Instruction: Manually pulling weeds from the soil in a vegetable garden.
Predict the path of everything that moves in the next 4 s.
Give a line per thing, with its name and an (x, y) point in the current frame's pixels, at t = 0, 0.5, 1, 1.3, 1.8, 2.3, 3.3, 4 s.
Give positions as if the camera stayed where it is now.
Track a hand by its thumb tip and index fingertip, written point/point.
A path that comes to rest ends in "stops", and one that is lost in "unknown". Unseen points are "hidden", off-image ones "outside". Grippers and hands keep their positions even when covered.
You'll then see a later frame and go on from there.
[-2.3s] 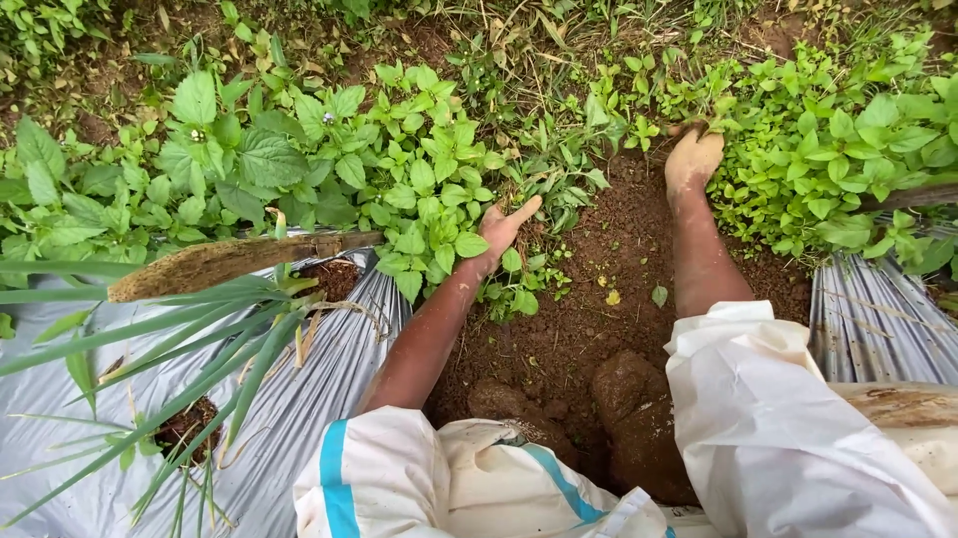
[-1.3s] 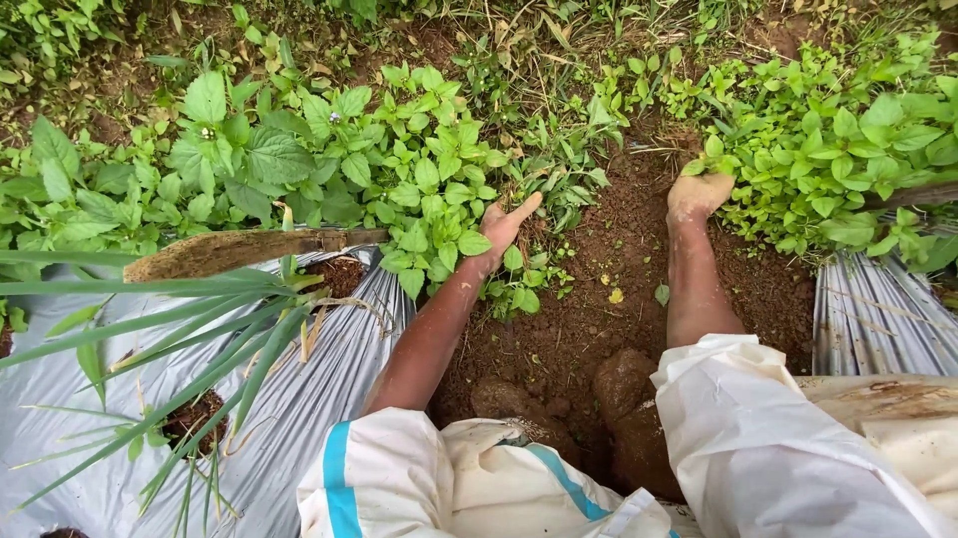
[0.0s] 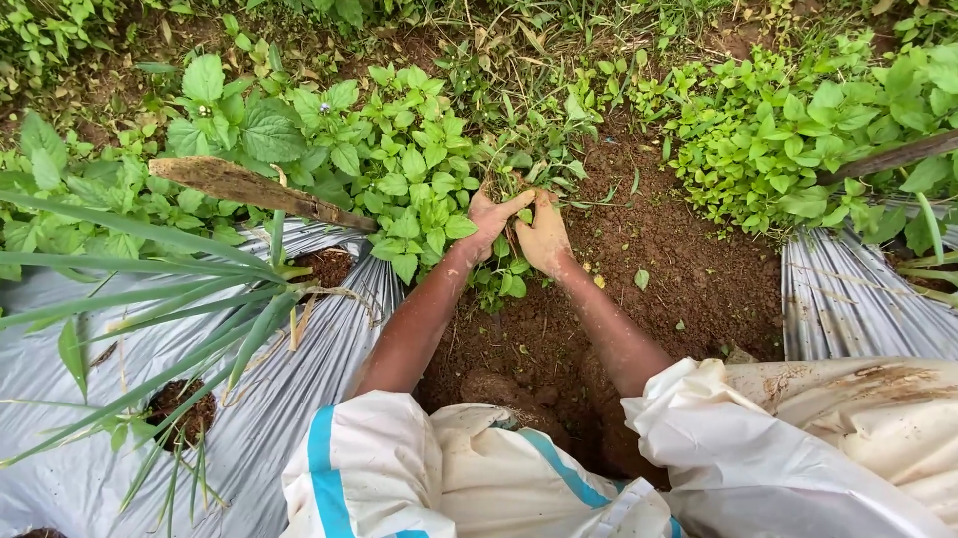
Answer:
bunch of green weeds: (527, 157) (491, 164) (480, 162) (484, 172) (536, 129) (526, 152) (545, 148) (576, 181)
left hand: (527, 200)/(504, 185) (480, 153)/(437, 145) (474, 165)/(422, 134) (458, 184)/(418, 171) (487, 136)/(448, 157) (509, 152)/(465, 141) (509, 121)/(440, 129) (570, 192)/(535, 163)
right hand: (524, 218)/(533, 196) (581, 195)/(579, 188) (498, 211)/(515, 210) (532, 198)/(537, 197) (577, 193)/(575, 186) (582, 206)/(579, 173) (618, 104)/(635, 103) (613, 125)/(609, 135)

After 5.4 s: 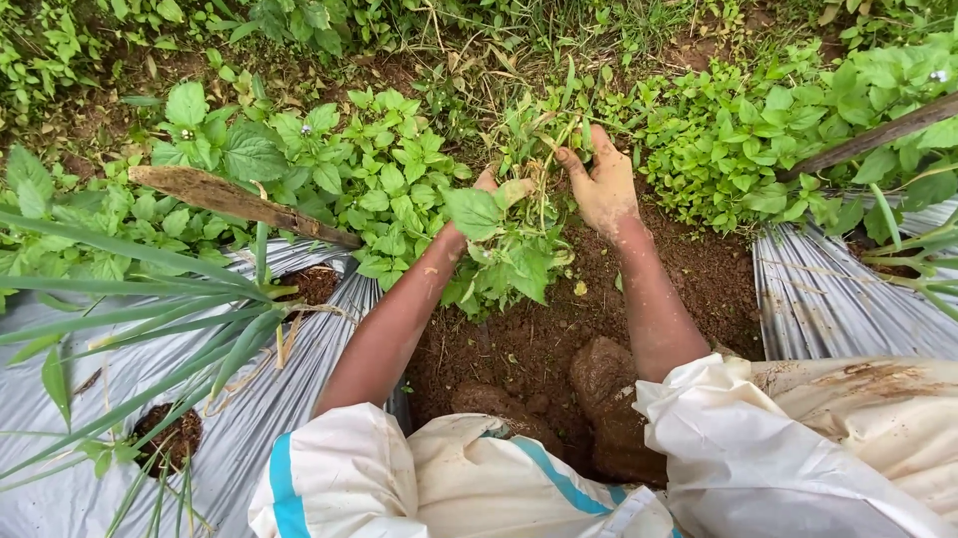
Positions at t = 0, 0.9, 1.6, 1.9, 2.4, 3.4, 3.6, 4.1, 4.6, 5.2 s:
bunch of green weeds: (516, 202) (485, 217) (516, 215) (524, 193) (536, 208) (484, 202) (513, 208) (512, 196) (486, 203) (481, 166)
left hand: (479, 174)/(517, 176) (501, 175)/(512, 176) (510, 188)/(484, 170) (533, 205)/(502, 178) (527, 216)/(502, 184) (494, 190)/(467, 173) (508, 196)/(491, 192) (513, 171)/(489, 154) (504, 196)/(492, 170) (485, 132)/(493, 129)
right hand: (567, 151)/(573, 147) (593, 134)/(579, 134) (627, 127)/(618, 132) (551, 168)/(554, 158) (590, 172)/(591, 187) (600, 149)/(591, 154) (543, 178)/(541, 170) (555, 169)/(559, 158) (612, 157)/(607, 161) (548, 169)/(552, 164)

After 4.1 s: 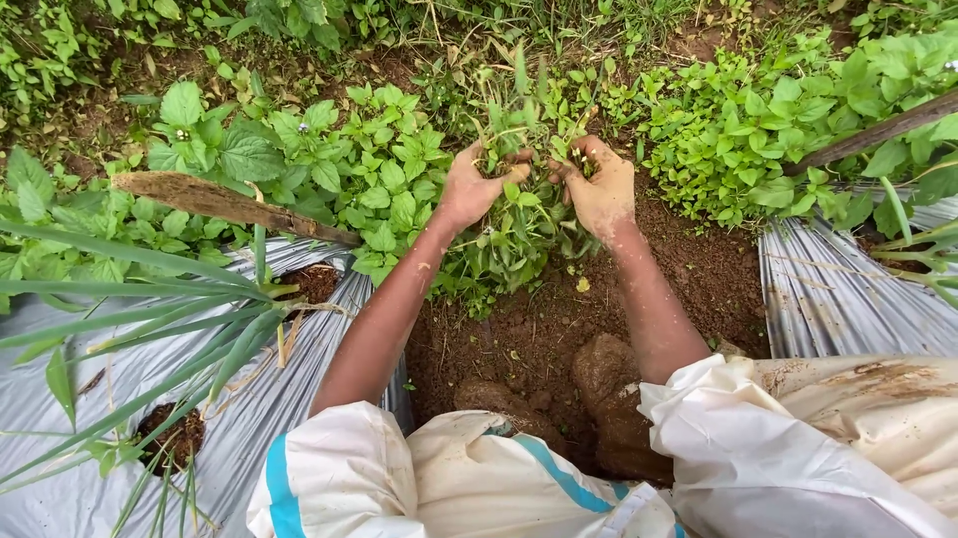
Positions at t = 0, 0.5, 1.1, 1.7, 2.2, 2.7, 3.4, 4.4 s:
bunch of green weeds: (516, 194) (489, 201) (485, 164) (487, 148) (483, 143) (481, 128) (486, 127) (488, 138)
left hand: (517, 169)/(493, 151) (508, 195)/(496, 167) (488, 130)/(497, 126) (486, 122)/(497, 115) (487, 117)/(497, 114) (485, 119)/(489, 120) (505, 120)/(504, 113) (501, 122)/(467, 140)
right hand: (561, 167)/(565, 155) (619, 154)/(614, 158) (553, 167)/(557, 161) (558, 154)/(566, 140) (522, 189)/(532, 179) (540, 186)/(543, 175) (536, 184)/(534, 173) (511, 219)/(518, 232)

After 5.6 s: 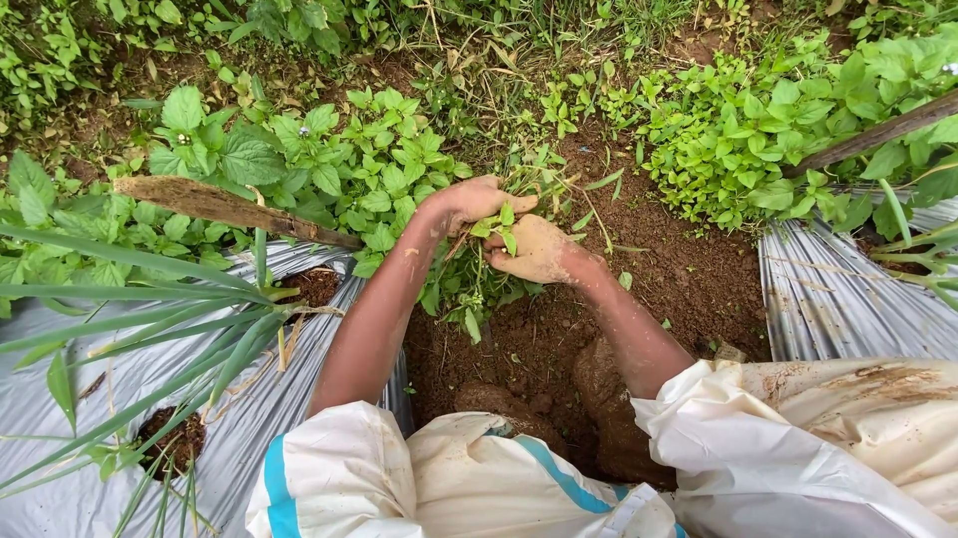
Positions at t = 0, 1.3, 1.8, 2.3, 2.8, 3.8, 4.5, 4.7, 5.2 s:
bunch of green weeds: (509, 224) (506, 154) (548, 155) (542, 166) (574, 309) (477, 324) (478, 307) (472, 310) (450, 324)
left hand: (528, 209)/(502, 216) (497, 137)/(456, 141) (558, 215)/(521, 142) (571, 206)/(553, 172) (530, 314)/(551, 300) (453, 338)/(462, 324) (465, 321)/(472, 308) (459, 321)/(465, 306) (452, 317)/(431, 295)
right hand: (494, 262)/(499, 265) (598, 106)/(607, 146) (575, 110)/(572, 127) (569, 126)/(557, 134) (614, 130)/(613, 133) (511, 262)/(501, 237) (532, 279)/(537, 253) (521, 272)/(527, 260) (530, 272)/(530, 265)

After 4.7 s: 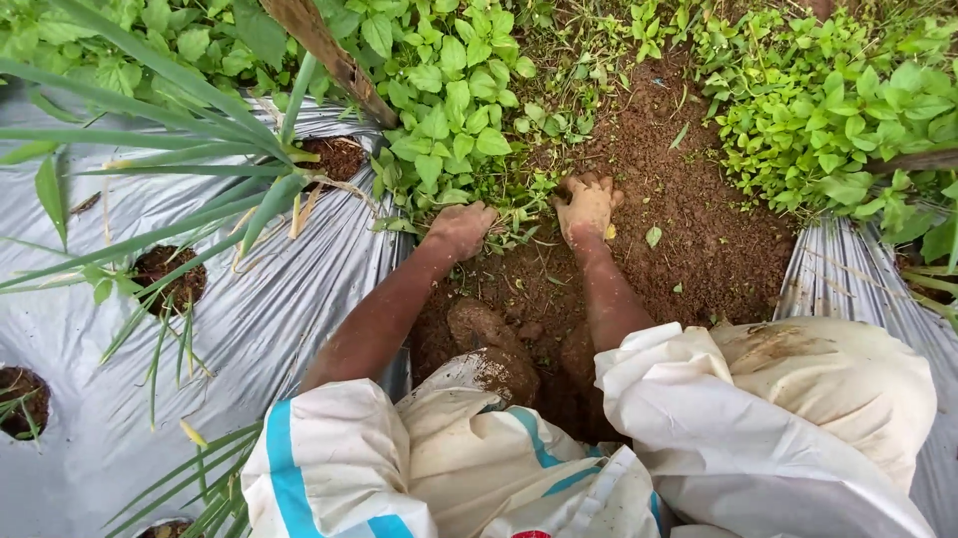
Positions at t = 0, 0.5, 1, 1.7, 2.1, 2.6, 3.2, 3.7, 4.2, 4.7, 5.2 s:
bunch of green weeds: (494, 224) (472, 233) (487, 257) (535, 236) (522, 241) (519, 281) (528, 270) stops
left hand: (478, 232)/(487, 218) (477, 226)/(458, 198) (496, 257)/(476, 233) (527, 251)/(533, 212) (512, 248)/(524, 227) (493, 264)/(498, 271) (494, 248)/(499, 250) (487, 230)/(514, 234) (497, 222)/(521, 231) (509, 213)/(529, 224) (505, 267)/(520, 246)
right hand: (555, 198)/(565, 187) (561, 200)/(563, 194) (564, 190)/(564, 173) (644, 183)/(643, 183) (675, 178)/(669, 169) (555, 216)/(554, 187) (557, 180)/(549, 154) (595, 122)/(606, 111) (563, 152)/(573, 113) (646, 110)/(652, 104) (561, 164)/(573, 131)

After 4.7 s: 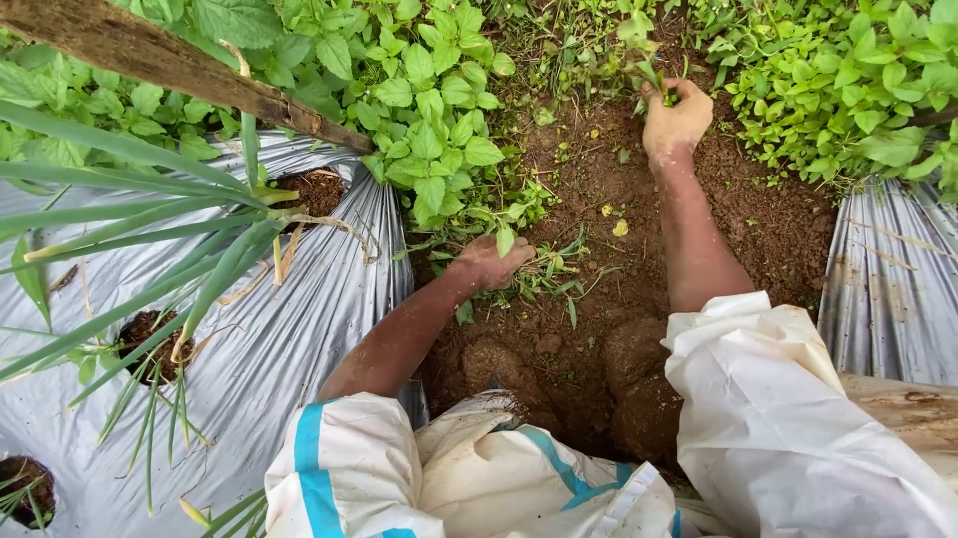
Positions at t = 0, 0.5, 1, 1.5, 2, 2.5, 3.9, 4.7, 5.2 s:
bunch of green weeds: (542, 272) (541, 271) (541, 271) (541, 271) (542, 277) (542, 270) (548, 276) (546, 279) (551, 302)
left hand: (504, 224)/(529, 232) (513, 277)/(525, 253) (521, 240)/(535, 240) (531, 249)/(528, 251) (529, 270)/(525, 252) (507, 279)/(524, 253) (515, 287)/(524, 265) (509, 285)/(528, 267) (521, 292)/(539, 284)
right hand: (641, 90)/(647, 83) (555, 163)/(564, 125) (589, 133)/(590, 120) (580, 145)/(586, 117) (574, 169)/(563, 150) (542, 175)/(533, 165) (586, 165)/(591, 151) (583, 180)/(583, 173) (523, 232)/(527, 220)

